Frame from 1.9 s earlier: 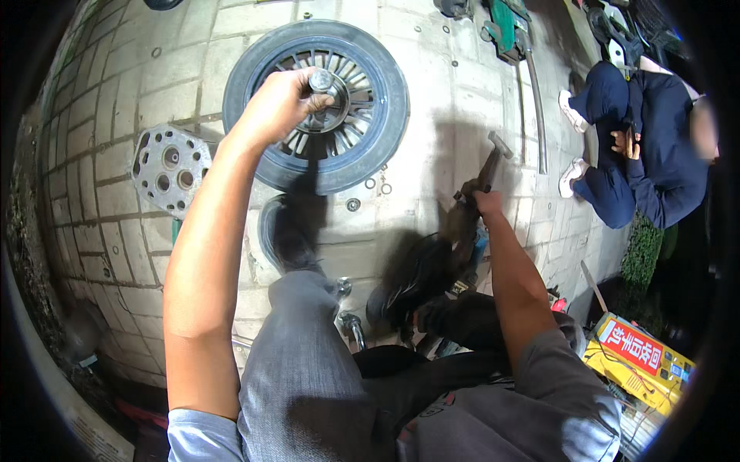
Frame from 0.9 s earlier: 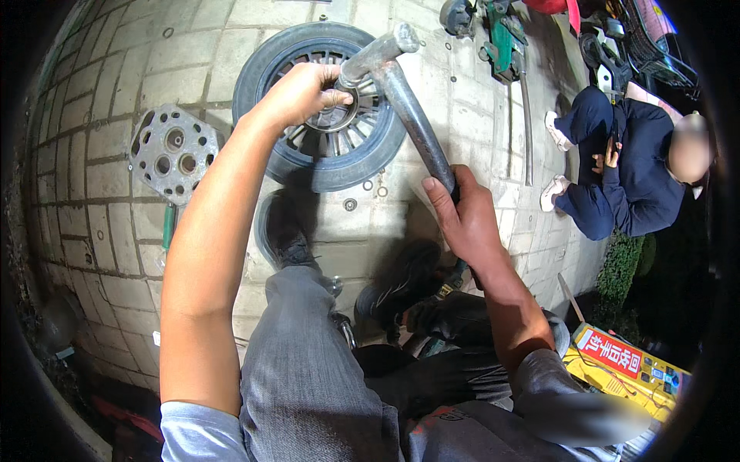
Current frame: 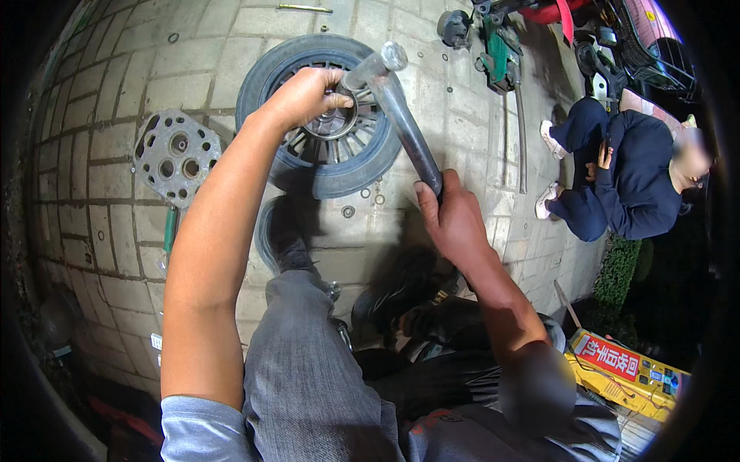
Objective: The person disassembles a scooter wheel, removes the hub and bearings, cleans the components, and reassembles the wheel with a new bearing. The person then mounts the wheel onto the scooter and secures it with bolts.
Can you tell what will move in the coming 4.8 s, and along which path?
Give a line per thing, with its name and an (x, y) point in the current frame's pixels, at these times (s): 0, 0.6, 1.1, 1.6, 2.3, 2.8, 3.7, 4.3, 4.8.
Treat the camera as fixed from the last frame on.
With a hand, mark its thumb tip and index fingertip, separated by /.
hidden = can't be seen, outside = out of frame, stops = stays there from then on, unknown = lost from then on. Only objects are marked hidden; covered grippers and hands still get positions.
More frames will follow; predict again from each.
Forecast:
steel hammer: (407, 131) (410, 130) (403, 132) (406, 130) (408, 119) (410, 136) (545, 132) (415, 135) (456, 170)
metal punch rod: (342, 92) (340, 93) (340, 94) (342, 92) (340, 88) (343, 101) (347, 90) (346, 91) (276, 75)
left hand: (347, 106)/(351, 91) (347, 106)/(351, 90) (348, 107)/(352, 91) (350, 108)/(353, 93) (346, 108)/(353, 92) (346, 112)/(351, 94) (348, 110)/(346, 95) (343, 111)/(345, 96) (304, 93)/(301, 80)
right hand: (427, 187)/(440, 187) (425, 184)/(442, 188) (419, 183)/(437, 184) (429, 184)/(443, 184) (425, 182)/(442, 184) (423, 185)/(441, 188) (462, 184)/(468, 183) (423, 186)/(439, 191) (450, 193)/(458, 204)

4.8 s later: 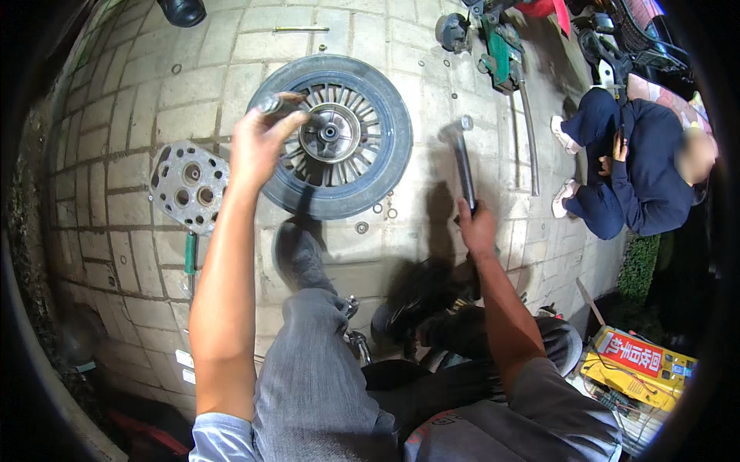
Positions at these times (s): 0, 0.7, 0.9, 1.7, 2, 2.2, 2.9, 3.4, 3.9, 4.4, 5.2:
scooter wheel with tire: (330, 135) (330, 135) (330, 135) (330, 135) (330, 135) (330, 135) (253, 79) (206, 103) (217, 94) (198, 87) (232, 64)
steel hammer: (466, 179) (464, 201) stops
metal punch rod: (275, 106) (230, 306) stops
metal cylinder head with holes: (191, 185) (191, 185) (191, 185) (170, 180) (128, 193) (118, 213) (129, 215) stops
silver wrench: (350, 310) (350, 310) (350, 310) (350, 310) (350, 310) (350, 310) (350, 310) (350, 310) (343, 330) (466, 282) hidden
left hand: (305, 119)/(302, 105) (230, 295)/(216, 295) (226, 252)/(212, 240) (231, 192)/(221, 162) (167, 223)/(162, 196) (156, 253)/(145, 232) (172, 183)/(129, 167) (205, 111)/(170, 96) (243, 76)/(211, 47) (169, 79)/(144, 68) (245, 49)/(225, 4)
right hand: (461, 202)/(471, 213) (462, 213)/(477, 212) (413, 205)/(419, 199) (392, 182)/(387, 185) (400, 177)/(393, 181) (400, 174)/(390, 183) (312, 50)/(317, 15) (393, 226)/(397, 216) (347, 307)/(342, 302) (461, 297)/(469, 277) (364, 397)/(371, 353)

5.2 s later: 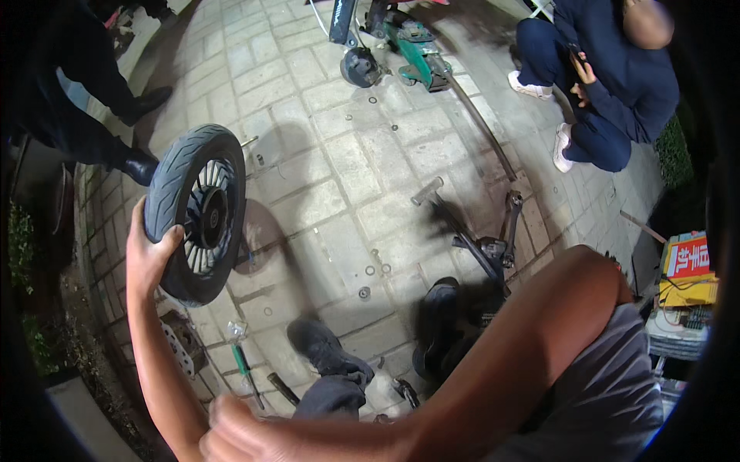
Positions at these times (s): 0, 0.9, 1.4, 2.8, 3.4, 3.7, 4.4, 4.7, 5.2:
scooter wheel with tire: (197, 215) (240, 170) (248, 166) (307, 105) (302, 84) (311, 80) (299, 83) (289, 87) (303, 74)
round black drum brake plate: (360, 67) (360, 67) (360, 67) (360, 67) (360, 67) (360, 67) (376, 72) (371, 73) (376, 94)
red electric scooter with basket: (347, 17) (347, 17) (347, 17) outside outside stops
left hand: (183, 226)/(157, 190) (235, 139)/(228, 115) (243, 138)/(226, 110) (314, 60)/(284, 48) (282, 60)/(268, 45) (306, 52)/(295, 35) (301, 46)/(293, 27) (288, 48)/(279, 33) (287, 33)/(287, 17)

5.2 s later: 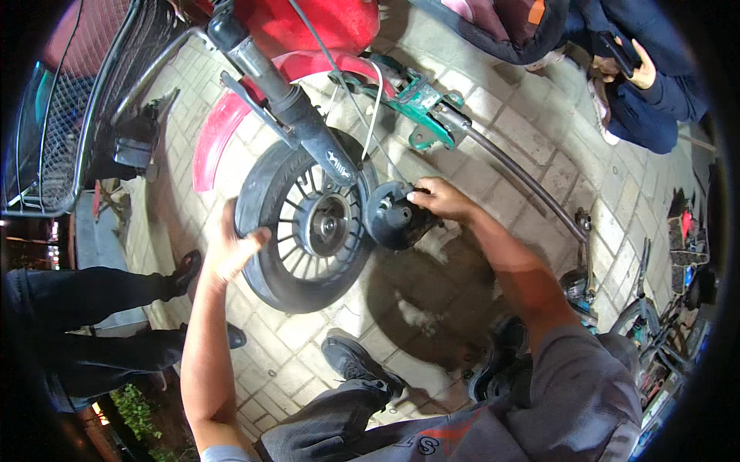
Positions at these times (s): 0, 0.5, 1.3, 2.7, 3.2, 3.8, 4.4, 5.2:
scooter wheel with tire: (310, 222) (296, 208) (315, 211) (328, 206) (349, 213) (336, 207) (327, 229) (341, 238)
round black drum brake plate: (397, 215) (364, 224) (365, 210) (378, 206) (404, 181) (382, 194) (387, 195) (393, 193)
left hand: (264, 236)/(248, 199) (249, 197)/(250, 176) (279, 198)/(265, 172) (286, 161)/(291, 142) (298, 170)/(272, 140) (268, 148)/(278, 140) (273, 157)/(269, 137) (286, 153)/(265, 134)
right hand: (407, 198)/(414, 202) (388, 213)/(395, 221) (383, 196)/(377, 199) (386, 190)/(382, 194) (406, 177)/(398, 172) (380, 192)/(372, 188) (396, 181)/(396, 183) (389, 182)/(384, 180)

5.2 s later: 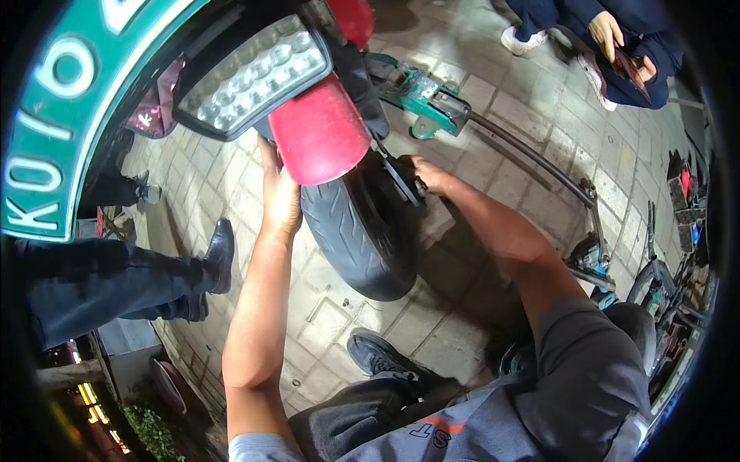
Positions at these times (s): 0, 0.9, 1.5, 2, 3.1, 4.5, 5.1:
scooter wheel with tire: (358, 225) (358, 225) (345, 225) (347, 227) (365, 197) (419, 179) (421, 179)
round black drum brake plate: (401, 181) (398, 199) (379, 203) (377, 204) (403, 206) hidden hidden
long axle bolt: (314, 310) (314, 310) (314, 310) (314, 310) (317, 302) (335, 219) (339, 213)
left hand: (298, 142)/(271, 132) (296, 147)/(273, 125) (288, 165)/(261, 141) (289, 164)/(270, 143) (336, 304)/(330, 297) (355, 214)/(355, 204) (357, 215)/(356, 195)
right hand: (395, 172)/(390, 171) (394, 183)/(391, 191) (380, 192)/(378, 182) (378, 190)/(378, 187) (390, 216)/(395, 184) (429, 198)/(422, 190) (430, 196)/(422, 190)

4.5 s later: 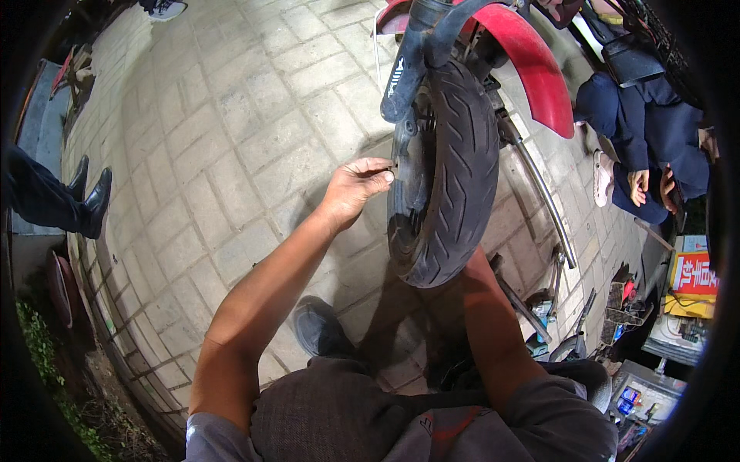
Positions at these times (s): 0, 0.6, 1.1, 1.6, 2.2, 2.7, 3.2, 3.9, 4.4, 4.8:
scooter wheel with tire: (445, 173) (446, 175) (442, 175) (396, 166) (382, 174) (377, 163) (368, 164) (373, 165) (377, 171) (429, 158)
round black drum brake plate: hidden hidden hidden (426, 182) (412, 175) (417, 171) (397, 168) (421, 142) (416, 163) hidden
long axle bolt: (382, 169) (386, 164) (383, 166) hidden hidden hidden hidden hidden hidden (362, 154)
left hand: (389, 174)/(391, 164) (385, 176)/(396, 156) (386, 174)/(393, 158) (370, 156)/(377, 154) (364, 143)/(366, 134) (377, 121)/(368, 128) (364, 139)/(362, 149) (381, 133)/(378, 140) (364, 120)/(361, 124) (373, 158)/(372, 146)
right hand: (448, 195)/(439, 185) (449, 194)/(438, 185) (446, 192)/(435, 184) (416, 199)/(414, 178) (414, 173)/(402, 159) (411, 176)/(408, 152) (394, 175)/(404, 154) (430, 124)/(425, 127) (409, 175)/(415, 163) (438, 176)/(423, 171)

